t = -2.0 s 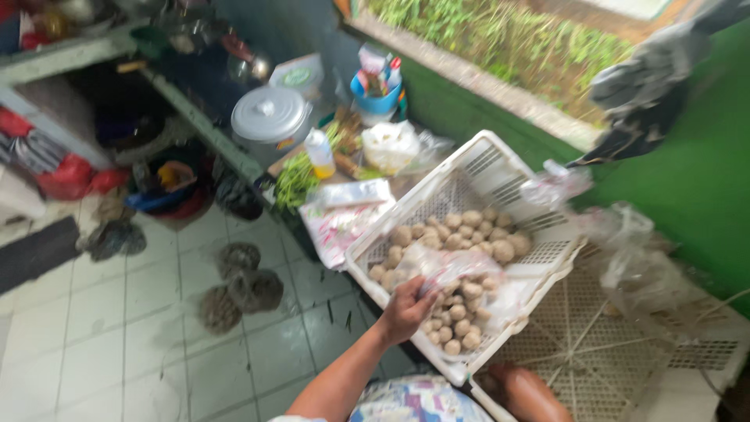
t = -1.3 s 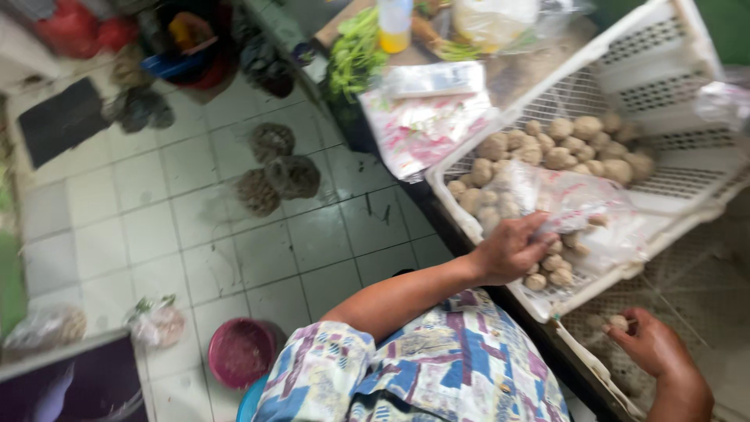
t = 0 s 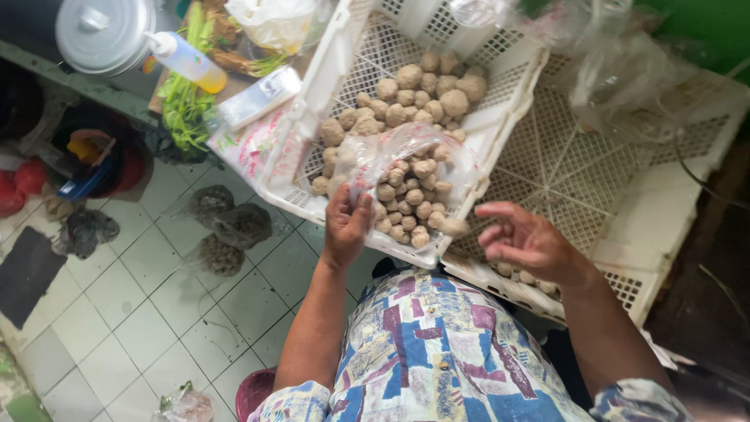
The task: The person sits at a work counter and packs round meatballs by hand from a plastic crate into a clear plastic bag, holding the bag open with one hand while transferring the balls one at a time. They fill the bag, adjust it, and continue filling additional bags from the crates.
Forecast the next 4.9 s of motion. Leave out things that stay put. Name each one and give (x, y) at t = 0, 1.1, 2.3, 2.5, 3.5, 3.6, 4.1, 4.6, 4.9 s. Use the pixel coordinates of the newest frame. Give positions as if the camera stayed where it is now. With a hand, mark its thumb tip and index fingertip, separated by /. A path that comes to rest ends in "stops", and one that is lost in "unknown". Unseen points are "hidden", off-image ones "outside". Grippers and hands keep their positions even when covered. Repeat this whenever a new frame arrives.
clear plastic bag of small meatballs: (404, 188) (393, 189) (390, 186) (388, 188) (386, 190) (387, 191) (394, 194) (401, 191) (400, 188)
small round meatball: hidden hidden hidden hidden (478, 228) (431, 192) hidden hidden hidden
right hand: (492, 248)/(481, 216) (478, 226)/(473, 228) (479, 254)/(476, 218) (510, 238)/(518, 221) (469, 240)/(472, 229) (448, 223)/(451, 193) (548, 216)/(558, 203) (505, 278)/(493, 265) (508, 279)/(497, 269)

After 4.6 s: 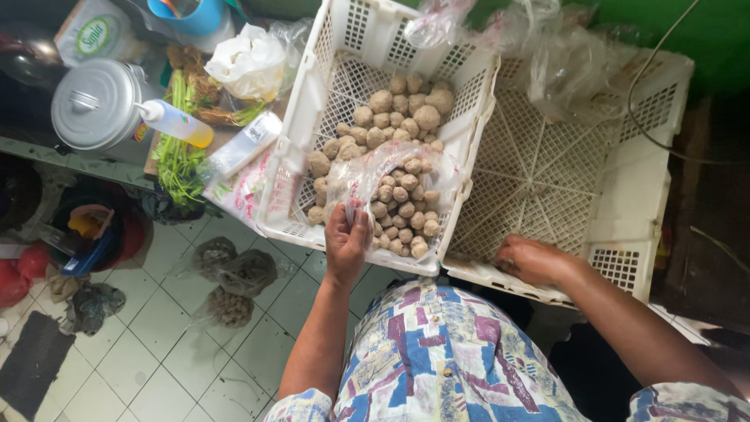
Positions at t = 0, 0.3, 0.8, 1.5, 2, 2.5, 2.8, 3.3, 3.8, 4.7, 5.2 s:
clear plastic bag of small meatballs: (393, 202) (391, 199) (389, 201) (390, 199) (397, 192) (402, 198) (403, 198) (396, 194) (381, 198) (310, 196) (336, 181)
small round meatball: hidden hidden hidden hidden hidden (573, 269) (540, 243) (473, 190) hidden hidden hidden
left hand: (364, 214)/(365, 211) (365, 215)/(367, 212) (366, 209)/(367, 209) (363, 215)/(365, 216) (364, 209)/(368, 209) (362, 213)/(364, 211) (363, 214)/(362, 209) (366, 206)/(370, 208) (356, 209)/(366, 201) (220, 155)/(233, 155) (390, 172)/(414, 178)
right hand: (508, 271)/(495, 261) (511, 271)/(499, 263) (504, 246)/(511, 246) (470, 259)/(457, 235) (540, 267)/(532, 266) (568, 225)/(563, 226) (568, 279)/(568, 281) (493, 203)/(480, 189) (427, 188)/(434, 186) (382, 126)/(384, 104) (403, 202)/(393, 169)

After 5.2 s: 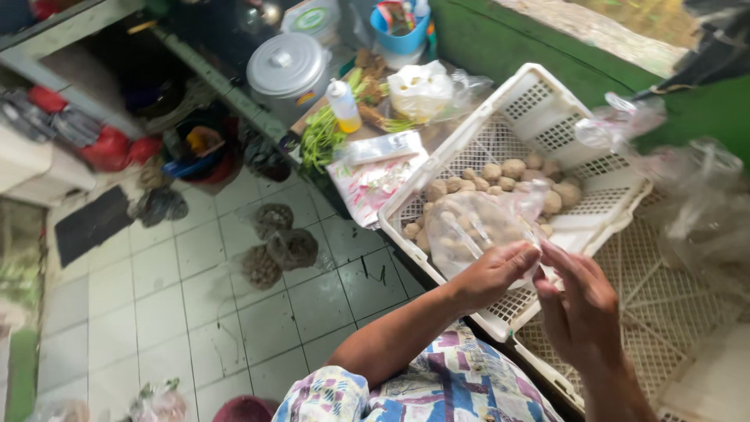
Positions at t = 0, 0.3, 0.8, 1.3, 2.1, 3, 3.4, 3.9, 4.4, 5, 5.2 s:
clear plastic bag of small meatballs: (480, 232) (501, 241) (532, 268) (516, 253) (504, 245) (639, 325) (647, 320) (647, 320) (649, 333) (659, 357) (662, 349)
left hand: (533, 249)/(546, 265) (530, 209)/(542, 213) (525, 204)/(531, 208) (578, 293)/(559, 298) (432, 210)/(427, 198) (442, 208)/(435, 201) (446, 208)/(437, 204) (450, 205)/(441, 202) (543, 254)/(547, 252) (665, 342)/(660, 317) (667, 385)/(685, 339)
right hand: (547, 284)/(551, 251) (488, 315)/(491, 301) (488, 338)/(495, 329) (519, 305)/(561, 276) (557, 214)/(539, 225) (675, 363)/(664, 353) (633, 364)/(658, 309) (601, 389)/(599, 343) (657, 375)/(643, 354) outside/(663, 403) outside/(642, 403)

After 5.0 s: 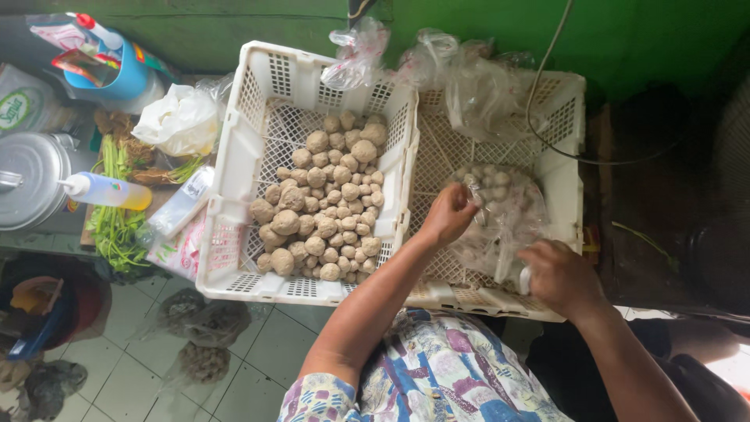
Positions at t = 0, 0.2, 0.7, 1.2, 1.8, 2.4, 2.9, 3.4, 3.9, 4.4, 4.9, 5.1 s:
clear plastic bag of small meatballs: (498, 220) (494, 215) (499, 213) (497, 204) (491, 215) (482, 213) (486, 219) stops
crumpled clear plastic bag: (489, 102) (489, 102) (489, 102) (489, 102) (489, 102) (489, 102) (489, 102) (489, 102) (491, 82) (463, 161) (315, 240) (288, 256)
left hand: (488, 212)/(478, 192) (507, 244)/(499, 198) (449, 153)/(459, 164) (489, 204)/(495, 186) (463, 174)/(460, 177) (462, 162)/(443, 146) (457, 163)/(447, 166) (457, 245)/(454, 221) (441, 274)/(436, 255) (292, 294)/(282, 273) (235, 309)/(206, 257) (217, 297)/(203, 280)
right hand: (537, 265)/(520, 252) (528, 295)/(506, 265) (520, 264)/(521, 260) (496, 200)/(496, 198) (508, 162)/(510, 167) (514, 140)/(522, 139) (513, 288)/(513, 291) (498, 234)/(493, 218) (464, 113)/(476, 82) (471, 175)/(469, 165) (309, 266)/(303, 251) (289, 283)/(285, 268)

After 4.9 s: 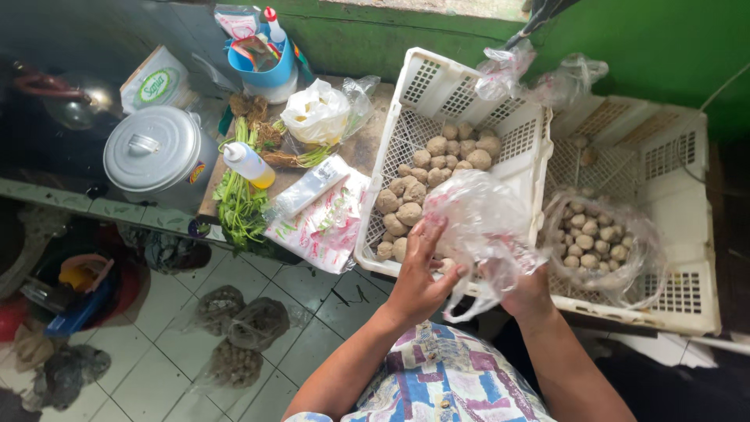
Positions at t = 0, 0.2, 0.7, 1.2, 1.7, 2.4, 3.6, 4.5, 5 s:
crumpled clear plastic bag: (483, 229) (446, 243) (462, 241) (468, 216) (427, 222) (443, 223) (436, 222) (447, 206) (454, 201)
large round meatball: hidden hidden hidden hidden hidden hidden (426, 208) (438, 199) (444, 197)
left hand: (461, 272)/(440, 219) (430, 261)/(418, 244) (434, 229)/(433, 211) (448, 215)/(445, 205) (433, 236)/(425, 232) (423, 214)/(417, 204) (416, 210)/(410, 202) (426, 198)/(420, 189) (431, 194)/(422, 184)
right hand: (500, 247)/(491, 233) (474, 263)/(467, 248) (490, 236)/(477, 227) (510, 213)/(511, 211) (500, 235)/(481, 232) (470, 262)/(456, 249) (433, 229)/(420, 201) (489, 148)/(490, 128) (497, 143)/(496, 123)

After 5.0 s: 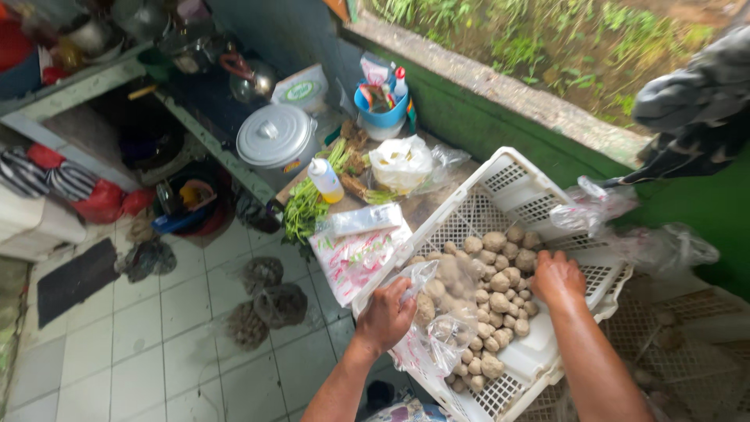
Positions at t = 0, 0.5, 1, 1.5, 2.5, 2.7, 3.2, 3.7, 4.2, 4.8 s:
crumpled clear plastic bag: (439, 316) (415, 324) (392, 328) (373, 319) (415, 319) (412, 322) stops
large round meatball: (422, 308) hidden hidden hidden (408, 314) (405, 316) (402, 322) (401, 322) (406, 319) hidden
left hand: (411, 299)/(410, 285) (398, 300)/(399, 286) (378, 310)/(382, 286) (359, 322)/(372, 309) (383, 312)/(394, 298) (380, 312)/(392, 296) (381, 312)/(393, 293) (381, 315)/(393, 293) (374, 319)/(388, 309) (378, 348)/(383, 345)
right hand: (534, 281)/(543, 260) (521, 277)/(525, 262) (397, 312)/(394, 299) (382, 366)/(386, 357) (494, 264)/(518, 247) (477, 266)/(480, 251) (458, 243)/(461, 227) (481, 252)/(483, 241) (416, 327)/(411, 317) (427, 262)/(417, 247)

